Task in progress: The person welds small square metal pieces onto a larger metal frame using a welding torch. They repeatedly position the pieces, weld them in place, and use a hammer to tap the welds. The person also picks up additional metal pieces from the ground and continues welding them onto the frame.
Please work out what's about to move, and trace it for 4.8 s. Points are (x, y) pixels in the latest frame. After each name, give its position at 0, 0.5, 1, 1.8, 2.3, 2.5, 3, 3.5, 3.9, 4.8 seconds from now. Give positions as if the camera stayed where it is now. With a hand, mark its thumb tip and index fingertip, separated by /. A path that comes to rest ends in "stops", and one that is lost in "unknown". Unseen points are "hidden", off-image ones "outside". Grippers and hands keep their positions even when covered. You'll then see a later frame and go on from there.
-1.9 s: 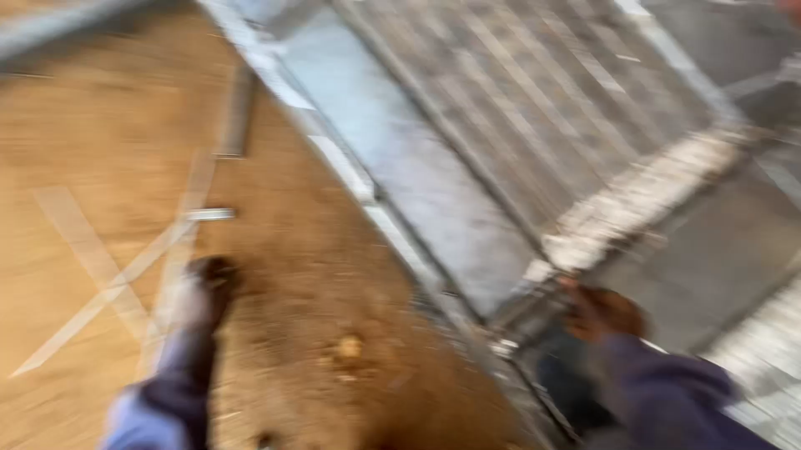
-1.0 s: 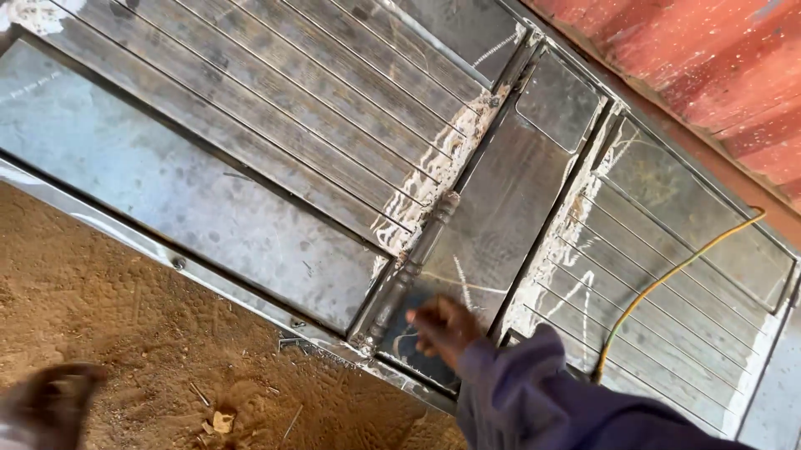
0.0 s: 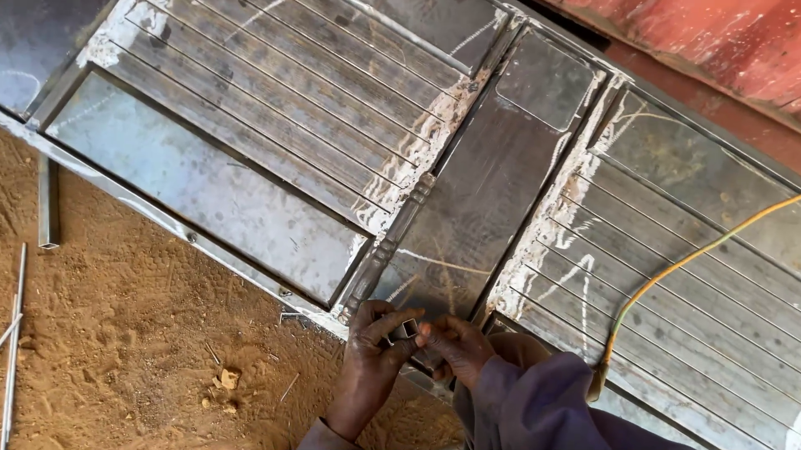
small square metal tube piece: (403, 330) (410, 295) (408, 207) (413, 205) (413, 194) stops
left hand: (421, 339)/(419, 313) (414, 302)/(414, 278) (410, 216)/(404, 195) (406, 221)/(395, 198) (400, 234)/(389, 212) (397, 232)/(388, 212) (395, 232)/(387, 212) (394, 231)/(387, 211) (394, 232)/(386, 212) (414, 212)/(401, 194)
right hand: (424, 327)/(424, 335) (416, 289)/(424, 281) (445, 222)/(442, 222) (413, 209)/(426, 197) (415, 198)/(427, 188) (414, 196)/(428, 188) (416, 196)/(430, 188) (413, 196)/(428, 190) (412, 196)/(429, 190) (419, 198)/(434, 194)

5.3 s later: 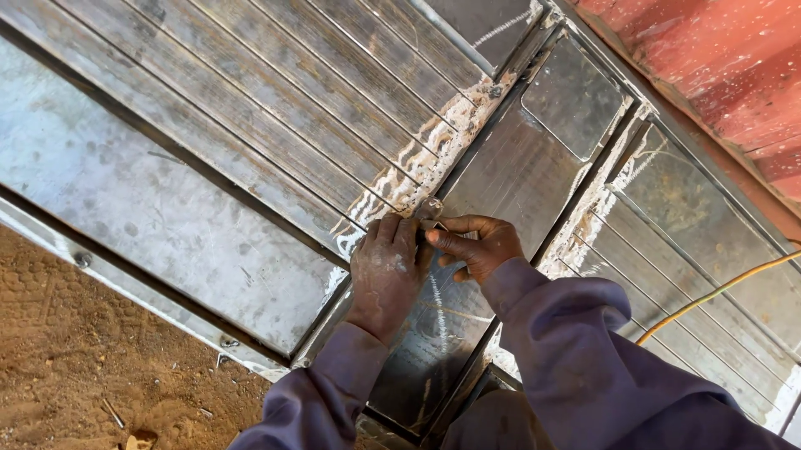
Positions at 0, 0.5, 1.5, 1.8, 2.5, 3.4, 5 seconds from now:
left hand: (428, 243)/(415, 227) (379, 337)/(356, 313) (336, 379)/(323, 357) (336, 379)/(319, 356) (337, 380)/(319, 355) (336, 381)/(320, 363) unknown

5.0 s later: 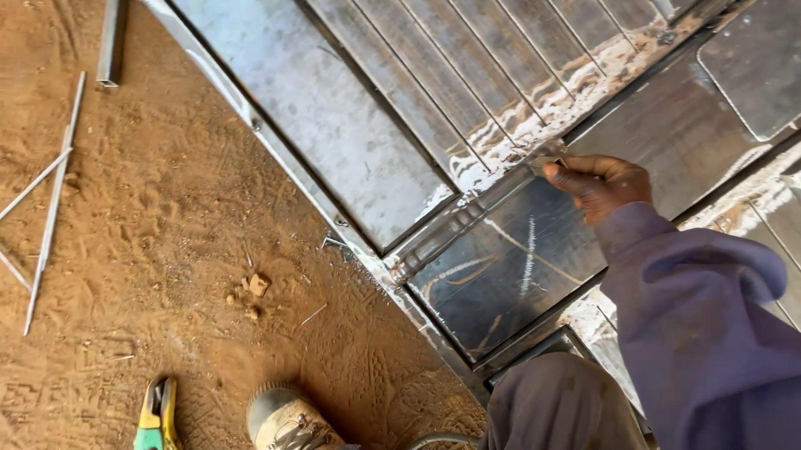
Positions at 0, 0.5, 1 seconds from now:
yellow and green electrode holder: (156, 419) (156, 419) (242, 402)

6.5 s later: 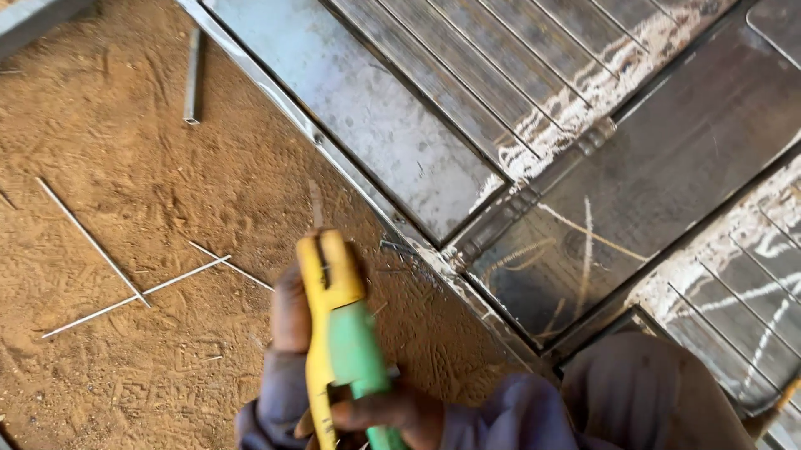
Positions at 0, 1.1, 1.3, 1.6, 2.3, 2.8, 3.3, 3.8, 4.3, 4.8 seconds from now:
small square metal tube piece: hidden hidden (449, 334) (576, 233) (613, 143) (601, 145) (605, 144) (596, 140) stops
yellow and green electrode holder: (344, 344) (304, 280) stops
welding rod: (315, 206) (291, 236) stops
right hand: (368, 414)/(340, 416) (438, 366)/(439, 362) (459, 323)/(455, 316) (568, 246)/(568, 225) (612, 143)/(614, 139) (615, 142)/(614, 143) (613, 142)/(614, 141) (594, 148)/(610, 134) (599, 152)/(604, 136) (593, 144)/(600, 131)

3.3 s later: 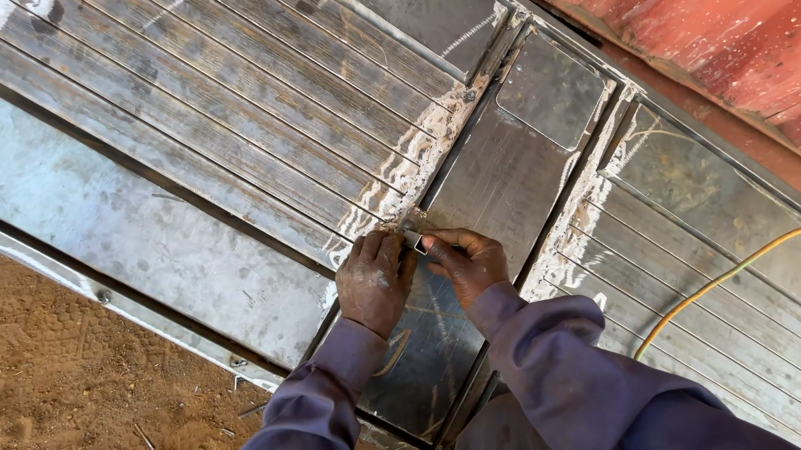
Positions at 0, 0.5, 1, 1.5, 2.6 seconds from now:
small square metal tube piece: (416, 241) (407, 239) (405, 239) (402, 237) (398, 242)
left hand: (414, 250)/(400, 239) (394, 266)/(380, 251) (365, 335)/(344, 315) (361, 334)/(347, 315) (359, 345)/(341, 318)
right hand: (422, 239)/(425, 233) (406, 248)/(418, 229) (412, 251)/(415, 230) (403, 247)/(409, 227) (396, 243)/(402, 224)

